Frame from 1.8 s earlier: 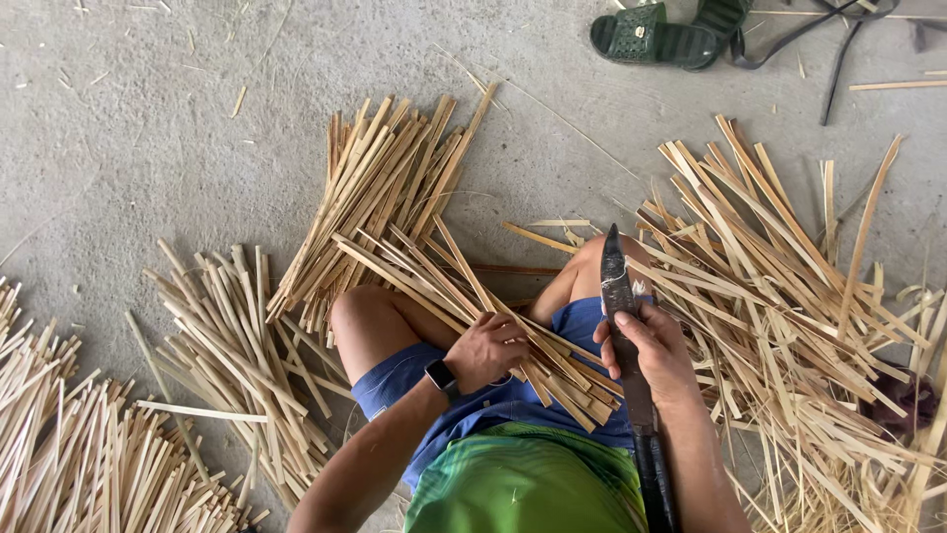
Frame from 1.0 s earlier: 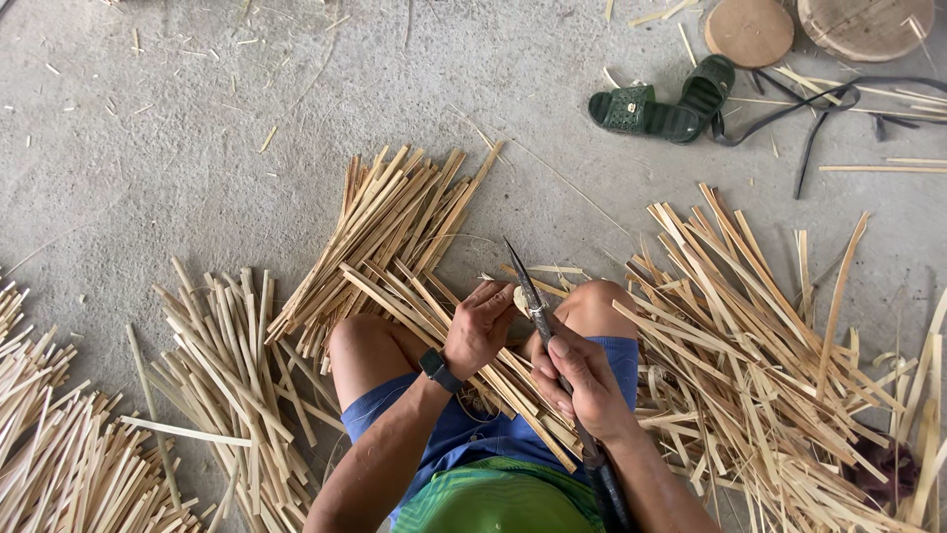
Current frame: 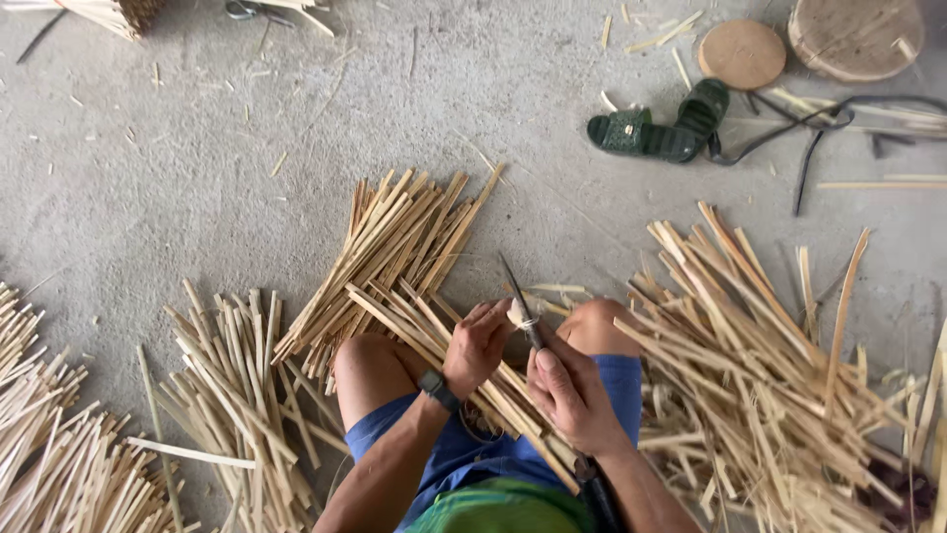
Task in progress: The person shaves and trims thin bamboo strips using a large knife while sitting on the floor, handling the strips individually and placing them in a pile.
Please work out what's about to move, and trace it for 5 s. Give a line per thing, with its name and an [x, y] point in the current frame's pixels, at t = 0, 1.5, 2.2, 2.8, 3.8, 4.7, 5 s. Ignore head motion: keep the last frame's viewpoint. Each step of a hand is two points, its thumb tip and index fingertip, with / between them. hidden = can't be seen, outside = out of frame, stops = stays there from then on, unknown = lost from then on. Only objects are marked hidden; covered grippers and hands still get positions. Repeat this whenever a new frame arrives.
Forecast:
large knife with black handle: [558, 391] [625, 393] [566, 442] [827, 496] [555, 480] [712, 463] [704, 466]
thin bamboo strip: [511, 312] [514, 286] [337, 393] [393, 346] [562, 385] [325, 370] [222, 387]
pale bamboo shaving: hidden [570, 287] [502, 398] [733, 348] hidden hidden hidden
left hand: [509, 321]/[514, 293] [528, 293]/[526, 279] [335, 393]/[355, 400] [383, 415]/[405, 412] [433, 459]/[447, 457] [226, 489]/[245, 485] [255, 447]/[229, 439]
right hand: [539, 353]/[509, 344] [639, 310]/[594, 288] [540, 346]/[508, 376] [903, 412]/[889, 435] [528, 420]/[512, 444] [739, 392]/[718, 372] [717, 385]/[703, 383]

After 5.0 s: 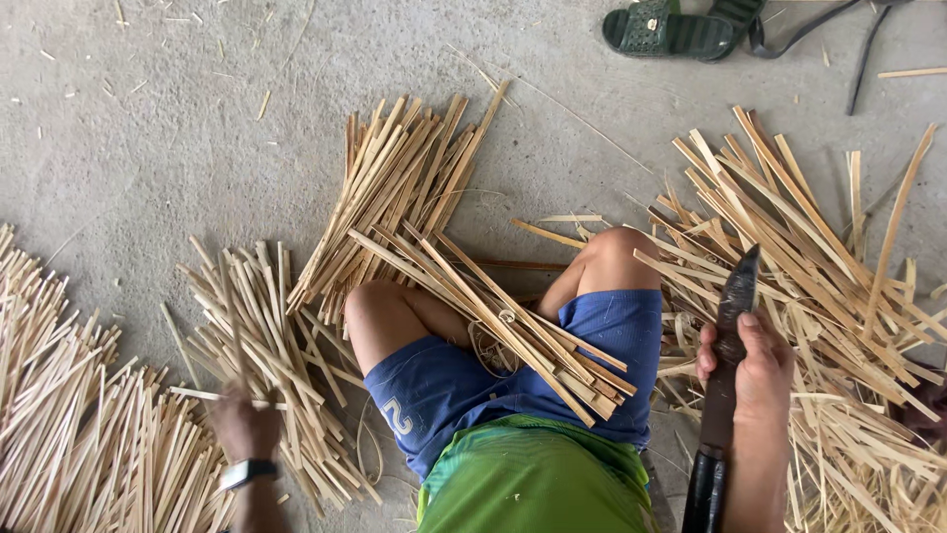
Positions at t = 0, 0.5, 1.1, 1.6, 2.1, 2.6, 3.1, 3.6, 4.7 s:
large knife with black handle: [719, 397] [651, 400] [593, 360] [566, 355] [554, 356] [559, 349] [570, 357] [629, 343] [636, 357]
thin bamboo strip: hidden [502, 322] [504, 259] [502, 262] [501, 269] [490, 261] [511, 272] [492, 260] [375, 332]
left hand: [276, 391]/[251, 384] [530, 356]/[548, 345] [508, 271]/[524, 246] [514, 271]/[519, 252] [508, 275]/[515, 253] [497, 277]/[505, 254] [502, 270]/[521, 259] [517, 277]/[513, 257] [410, 409]/[438, 432]
right hand: [738, 315]/[723, 313] [635, 360]/[632, 359] [595, 318]/[558, 281] [554, 320]/[532, 309] [539, 323]/[514, 283] [535, 326]/[516, 278] [563, 298]/[533, 308] [646, 264]/[607, 249] [646, 297]/[603, 315]

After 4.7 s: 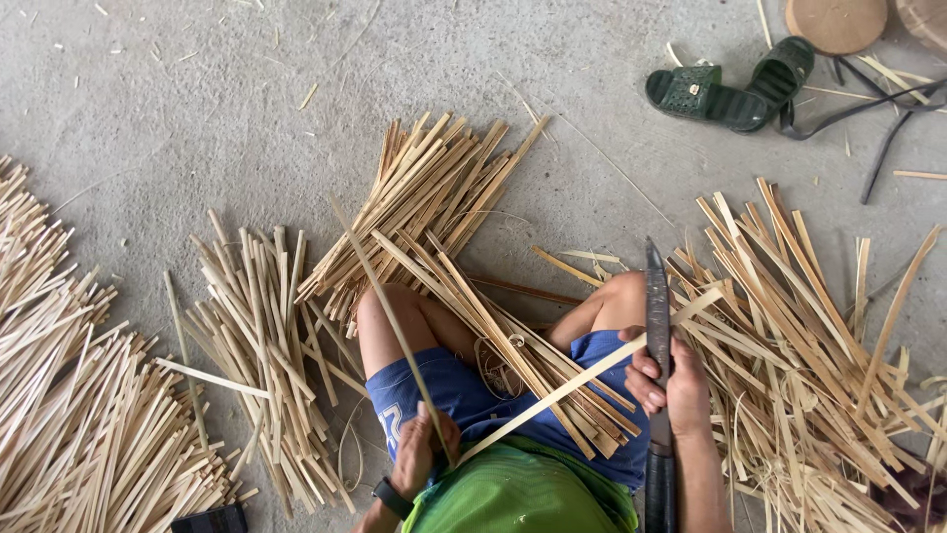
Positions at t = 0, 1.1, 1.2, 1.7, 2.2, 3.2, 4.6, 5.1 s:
large knife with black handle: [658, 388] [699, 398] [668, 397] [603, 370] [589, 373] [597, 375] [763, 417] [667, 400]
thin bamboo strip: [394, 326] [466, 220] [498, 249] [537, 278] [526, 273] [529, 274] [274, 323] hidden
left hand: [419, 407]/[443, 434] [463, 244]/[454, 230] [485, 242]/[506, 246] [535, 281]/[550, 255] [537, 284]/[549, 265] [541, 294]/[552, 276] [309, 389]/[317, 355] [524, 372]/[546, 361]
right hand: [677, 331]/[629, 342] [727, 342]/[676, 334] [699, 337]/[644, 328] [608, 329]/[573, 287] [584, 333]/[549, 342] [587, 350]/[560, 331] [798, 363]/[776, 349] [682, 333]/[645, 314]

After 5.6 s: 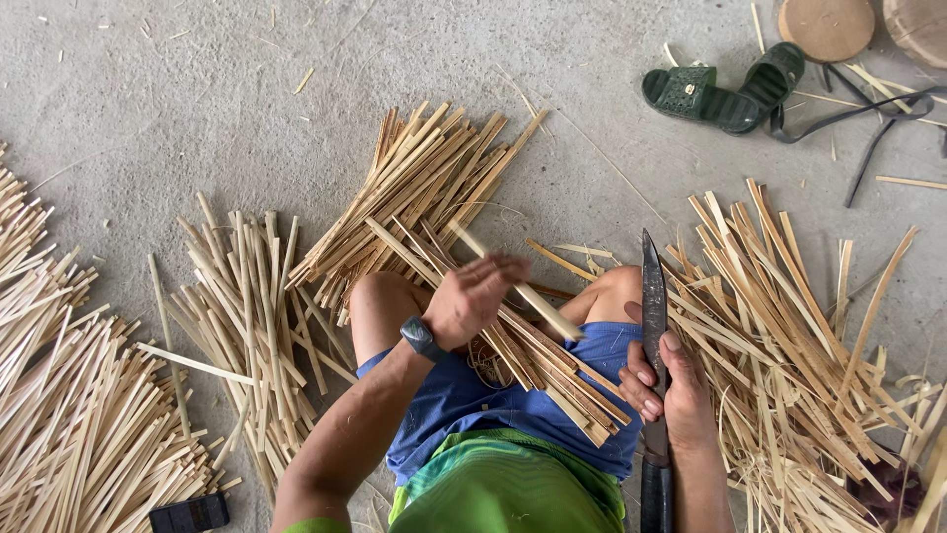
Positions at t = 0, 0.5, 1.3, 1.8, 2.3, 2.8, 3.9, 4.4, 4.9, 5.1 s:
large knife with black handle: [656, 388] [588, 365] [592, 365] [598, 364] [583, 351] [622, 359] [592, 387] [609, 378] [752, 386] [805, 389]
thin bamboo strip: [515, 283] [535, 274] [535, 271] [532, 268] [544, 267] [521, 261] [354, 341] [363, 340] [237, 347] hidden
pale bamboo shaving: hidden hidden hidden hidden hidden [573, 261] [526, 375] [540, 372] [737, 287] hidden
left hand: [509, 284]/[528, 279] [535, 277]/[546, 260] [539, 274]/[545, 259] [531, 278]/[540, 263] [532, 299]/[546, 257] [512, 275]/[538, 260] [326, 343]/[361, 364] [376, 395]/[400, 422] [255, 354]/[242, 370] [407, 335]/[416, 320]
right hand: [674, 330]/[627, 307] [583, 327]/[561, 349] [587, 329]/[551, 334] [591, 350]/[573, 295] [570, 301]/[557, 258] [638, 293]/[603, 288] [587, 320]/[547, 329] [610, 319]/[566, 336] [798, 344]/[732, 332] [811, 371]/[741, 359]

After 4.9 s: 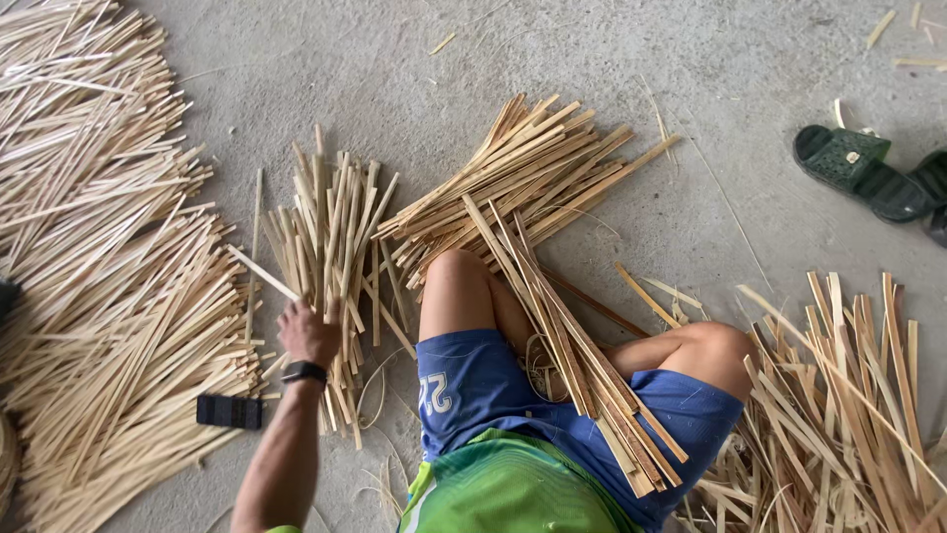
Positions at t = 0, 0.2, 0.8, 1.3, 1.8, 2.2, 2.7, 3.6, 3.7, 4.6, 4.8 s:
large knife with black handle: [829, 491] [889, 514] [742, 463] [676, 415] [672, 417] [671, 417] [667, 406] [743, 441] [738, 434] [654, 433] [680, 451]
thin bamboo strip: hidden hidden [570, 281] [651, 304] [656, 308] [668, 309] [665, 308] [658, 281] [699, 293] [516, 346] [461, 350]
pale bamboo shaving: hidden hidden hidden hidden hidden hidden hidden [700, 312] [712, 311] [594, 401] [600, 411]
left hand: [329, 293]/[311, 303] [473, 320]/[487, 308] [579, 324]/[607, 316] [634, 316]/[650, 296] [631, 318]/[649, 299] [633, 322]/[652, 300] [629, 318]/[646, 295] [610, 268]/[616, 278] [637, 295]/[644, 283] [449, 329]/[471, 353] [390, 311]/[410, 338]
right hand: [900, 466]/[820, 427] [902, 497]/[819, 456] [799, 426]/[723, 390] [689, 378]/[651, 393] [678, 378]/[641, 388] [677, 395]/[642, 362] [668, 364]/[634, 337] [800, 378]/[767, 330] [806, 373]/[767, 327] [669, 374]/[621, 380] [721, 388]/[665, 388]

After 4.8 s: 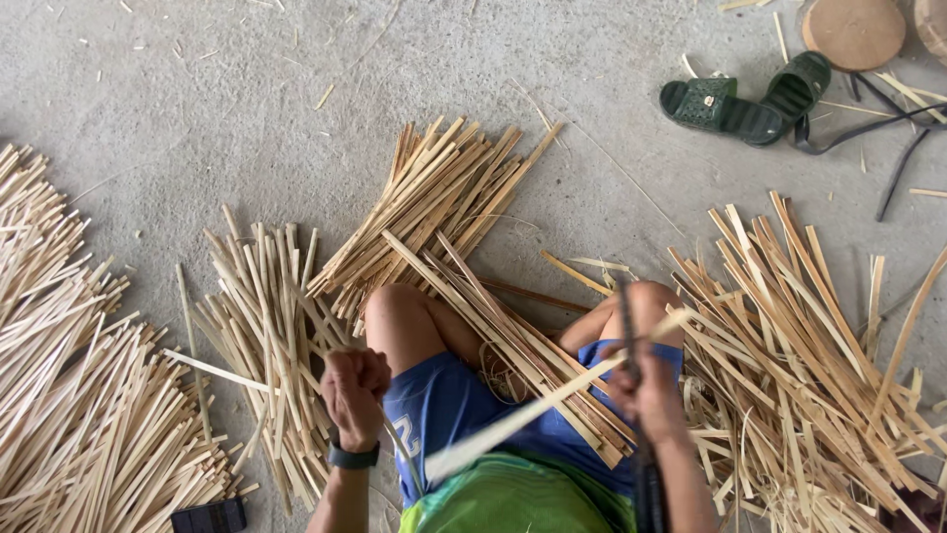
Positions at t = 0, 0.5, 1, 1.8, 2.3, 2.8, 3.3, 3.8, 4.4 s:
large knife with black handle: [639, 409] [864, 448] [722, 428] [639, 398] [596, 386] [594, 384] [598, 383] [595, 374] [613, 382]
thin bamboo strip: [363, 385] [328, 301] [297, 343] stops
thin bamboo strip: hidden hidden hidden [541, 267] [539, 285] [536, 293] [539, 283] [556, 285] [544, 289]
pale bamboo shaving: [559, 394] [789, 312] hidden hidden hidden hidden hidden hidden hidden
left hand: [326, 362]/[357, 382] [337, 409]/[349, 407] [485, 347]/[494, 343] [541, 293]/[569, 268] [560, 300]/[569, 284] [554, 306]/[564, 288] [543, 290]/[550, 270] [560, 286]/[571, 287] [548, 295]/[562, 286]
right hand: [656, 338]/[612, 353] [937, 412]/[884, 413] [760, 355]/[702, 342] [652, 358]/[608, 309] [591, 350]/[573, 375] [588, 352]/[559, 346] [599, 382]/[579, 324] [577, 339]/[568, 285] [591, 344]/[581, 320]

